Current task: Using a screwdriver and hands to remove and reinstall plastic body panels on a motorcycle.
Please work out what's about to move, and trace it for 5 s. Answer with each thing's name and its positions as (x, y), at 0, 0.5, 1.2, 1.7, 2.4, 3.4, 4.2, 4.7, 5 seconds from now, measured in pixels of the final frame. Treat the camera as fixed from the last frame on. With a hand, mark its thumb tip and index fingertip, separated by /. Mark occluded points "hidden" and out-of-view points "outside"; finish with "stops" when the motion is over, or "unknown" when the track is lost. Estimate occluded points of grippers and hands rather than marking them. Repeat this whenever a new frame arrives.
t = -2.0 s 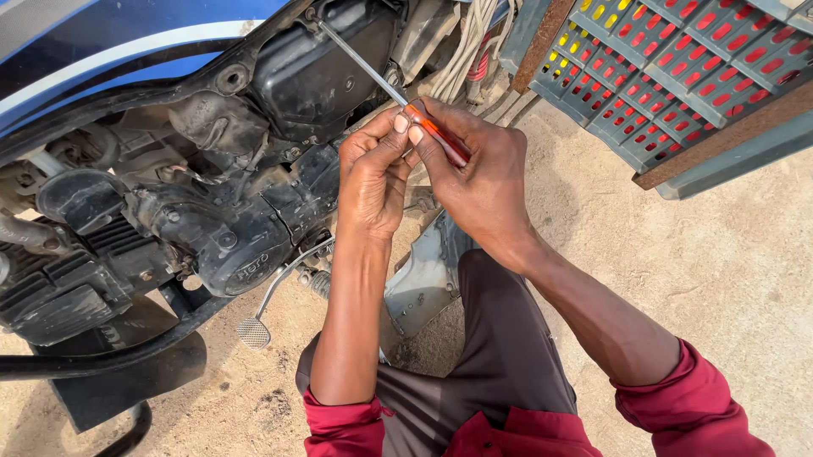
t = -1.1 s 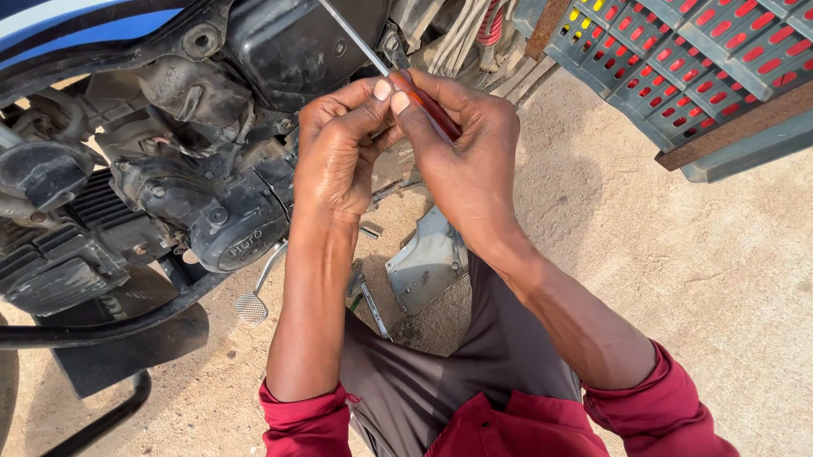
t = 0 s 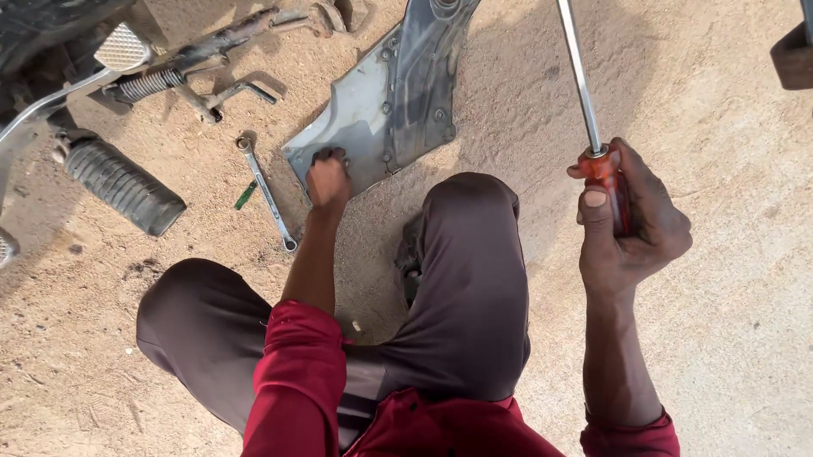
orange-handled screwdriver: (591, 124) (590, 128) (548, 133) (326, 165) (337, 152) (282, 158) (278, 289) (293, 276) (312, 246)
small metal screw: hidden hidden hidden (309, 173) (264, 238) (265, 236) outside outside outside
left hand: (341, 165)/(343, 155) (340, 166)/(338, 154) (341, 158)/(334, 150) (296, 166)/(293, 156) (249, 231)/(242, 206) (231, 229)/(219, 215) outside outside outside
right hand: (590, 184)/(614, 147) (595, 187)/(621, 152) (560, 195)/(584, 157) (314, 216)/(323, 181) (277, 249)/(291, 217) (255, 263)/(270, 222) (351, 370)/(337, 320) (374, 342)/(344, 335) (384, 339)/(354, 256)

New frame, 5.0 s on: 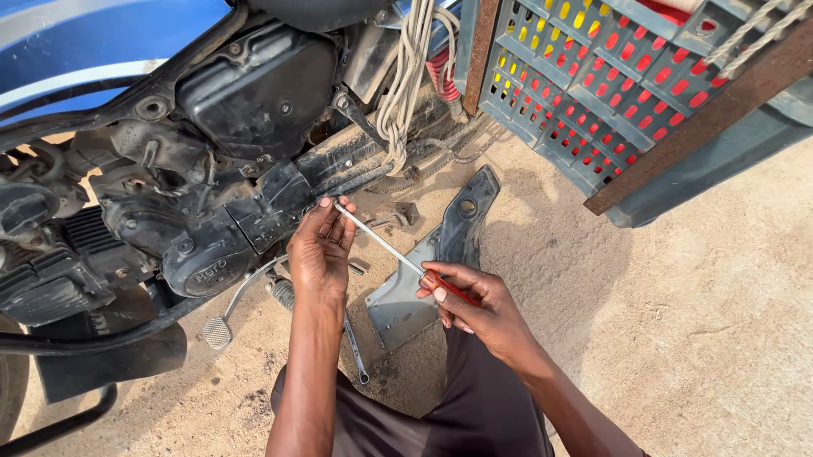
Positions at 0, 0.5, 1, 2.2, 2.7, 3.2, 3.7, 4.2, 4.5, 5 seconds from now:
orange-handled screwdriver: (409, 263) (395, 108) (392, 84) (403, 82) (404, 88) (404, 88) (409, 88) (406, 82) (406, 80) (416, 85)
small metal screw: (333, 202) (338, 43) (332, 28) (341, 29) (342, 33) (342, 41) (344, 38) stops
left hand: (325, 202)/(330, 202) (352, 58)/(340, 47) (346, 42)/(337, 31) (348, 37)/(348, 35) (350, 40)/(349, 40) stops
right hand: (437, 294)/(424, 270) (408, 142)/(411, 117) (412, 112)/(413, 88) (427, 80)/(410, 94) (430, 112)/(424, 101) (439, 96)/(429, 105) (455, 102)/(431, 123) (449, 93)/(428, 131) (436, 115)/(448, 102) (461, 99)/(447, 135)

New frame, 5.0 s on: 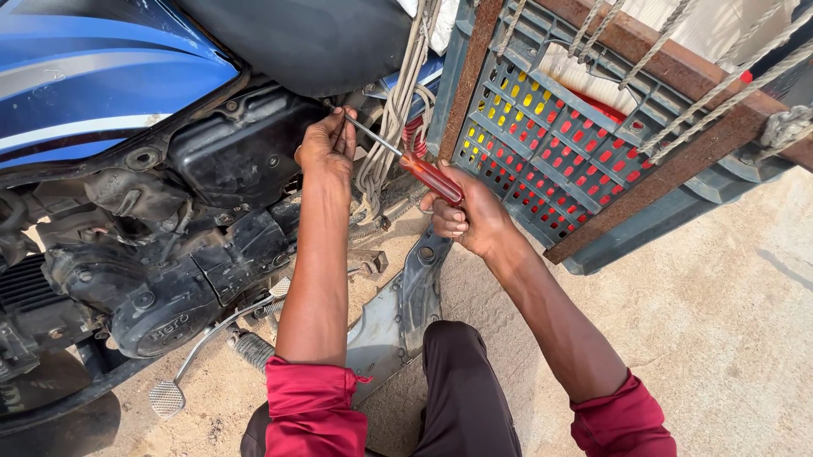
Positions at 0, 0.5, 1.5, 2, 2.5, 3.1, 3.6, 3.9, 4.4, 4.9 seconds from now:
orange-handled screwdriver: (398, 152) (394, 145) (388, 154) (389, 155) (387, 150) (386, 156) (390, 157) (390, 159) (383, 161) (380, 165)
right hand: (442, 168)/(427, 198) (449, 152)/(425, 188) (420, 192)/(434, 175) (424, 180)/(424, 183) (435, 166)/(413, 192) (400, 196)/(425, 170) (414, 187)/(423, 178) (416, 182)/(413, 183) (398, 192)/(416, 169) (395, 199)/(400, 166)

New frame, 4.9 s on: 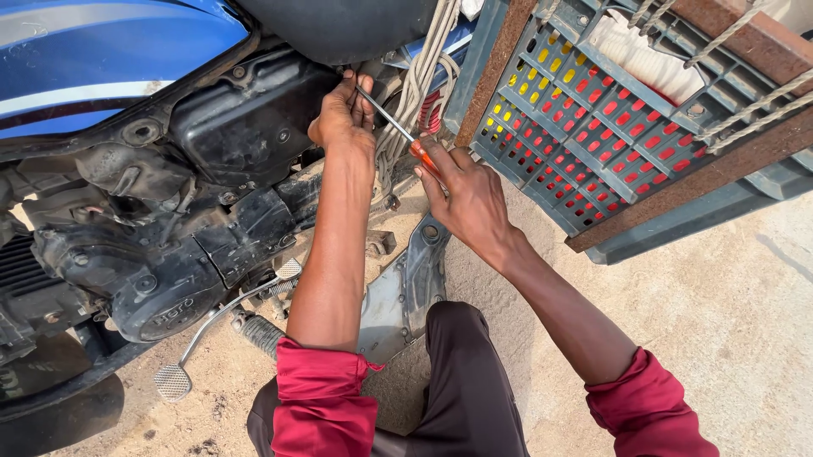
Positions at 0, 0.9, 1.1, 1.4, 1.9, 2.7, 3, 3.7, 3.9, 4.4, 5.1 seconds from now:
orange-handled screwdriver: (404, 133) (397, 129) (397, 135) (407, 141) (412, 146) (418, 148) (420, 146) (431, 147) (463, 190) (526, 276) (538, 289)
small metal screw: hidden (336, 62) (339, 73) (348, 75) (355, 81) (360, 82) (360, 79) hidden hidden hidden hidden
left hand: (353, 75)/(352, 75) (348, 101)/(364, 99) (355, 113)/(371, 113) (359, 134)/(378, 127) (421, 165)/(438, 140) (428, 163)/(441, 147) (429, 160)/(442, 146) (418, 171)/(434, 169) (390, 276)/(402, 271) (379, 391)/(380, 380) (379, 370)/(379, 363)
right hand: (421, 173)/(429, 137) (415, 170)/(420, 138) (416, 173)/(418, 144) (422, 174)/(429, 146) (425, 175)/(433, 146) (435, 175)/(441, 151) (433, 172)/(437, 151) (442, 163)/(440, 154) (459, 182)/(472, 191) (541, 299)/(544, 282) (557, 313)/(560, 297)

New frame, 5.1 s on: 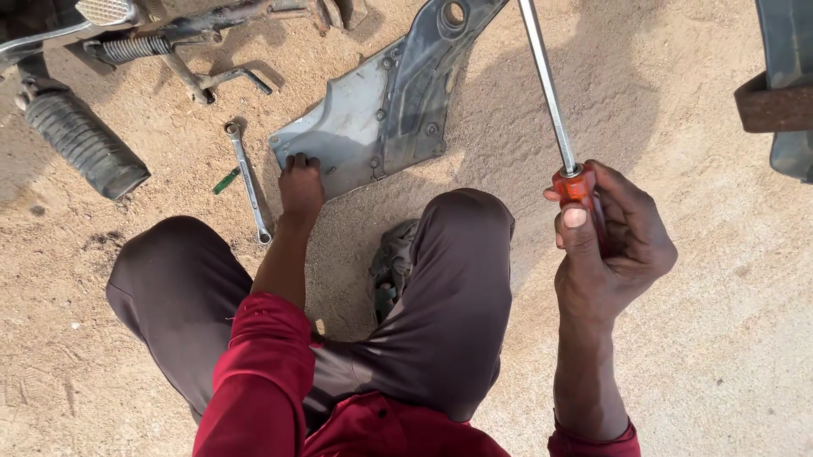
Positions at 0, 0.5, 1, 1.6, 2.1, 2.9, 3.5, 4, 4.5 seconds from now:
orange-handled screwdriver: (564, 146) (547, 119) (487, 125) (247, 210) outside outside (131, 98) (316, 62) (196, 273)
small metal screw: hidden hidden (341, 165) (208, 302) (34, 383) (103, 295) (146, 241) hidden hidden
left hand: (313, 175)/(315, 166) (329, 164)/(327, 157) (339, 166)/(338, 161) (204, 293)/(198, 273) (59, 344)/(55, 320) (49, 240)/(53, 224) (50, 302)/(30, 289) outside unknown
right hand: (573, 202)/(594, 175) (557, 175)/(577, 147) (426, 203)/(439, 189) (209, 317)/(226, 301) (23, 442)/(40, 421) (192, 37)/(189, 15) (194, 224)/(182, 177) (346, 138)/(342, 75) (343, 168)/(329, 107)

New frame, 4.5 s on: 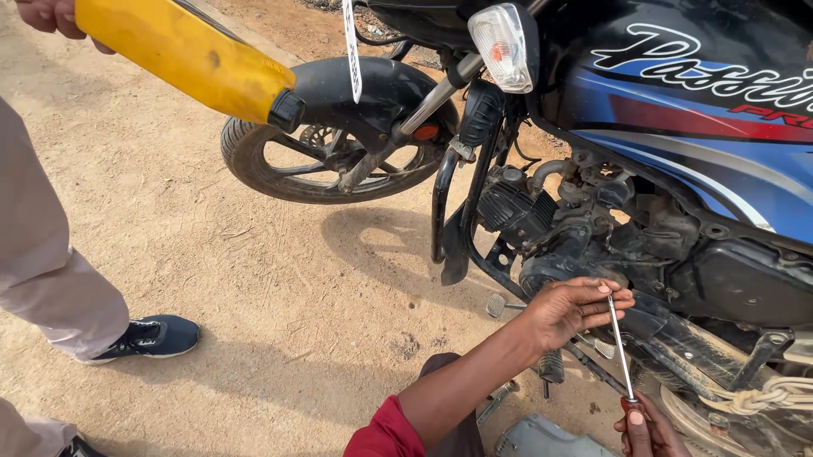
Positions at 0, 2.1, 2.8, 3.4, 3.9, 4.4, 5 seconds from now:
orange-handled screwdriver: (628, 381) (632, 361) (740, 364) (711, 337) (709, 329) (718, 318) (696, 315)
small metal screw: (608, 292) (591, 229) (731, 264) (705, 255) (705, 249) (736, 249) (717, 239)
left hand: (603, 287)/(615, 286) (578, 221)/(588, 218) (738, 262)/(739, 273) (702, 250)/(711, 263) (703, 248)/(710, 262) (707, 274)/(728, 290) (702, 292)/(700, 296)
right hand: (635, 410)/(637, 395) (629, 388)/(647, 375) (720, 414)/(768, 390) (704, 385)/(739, 358) (700, 375)/(736, 353) (703, 370)/(732, 340) (677, 362)/(715, 348)

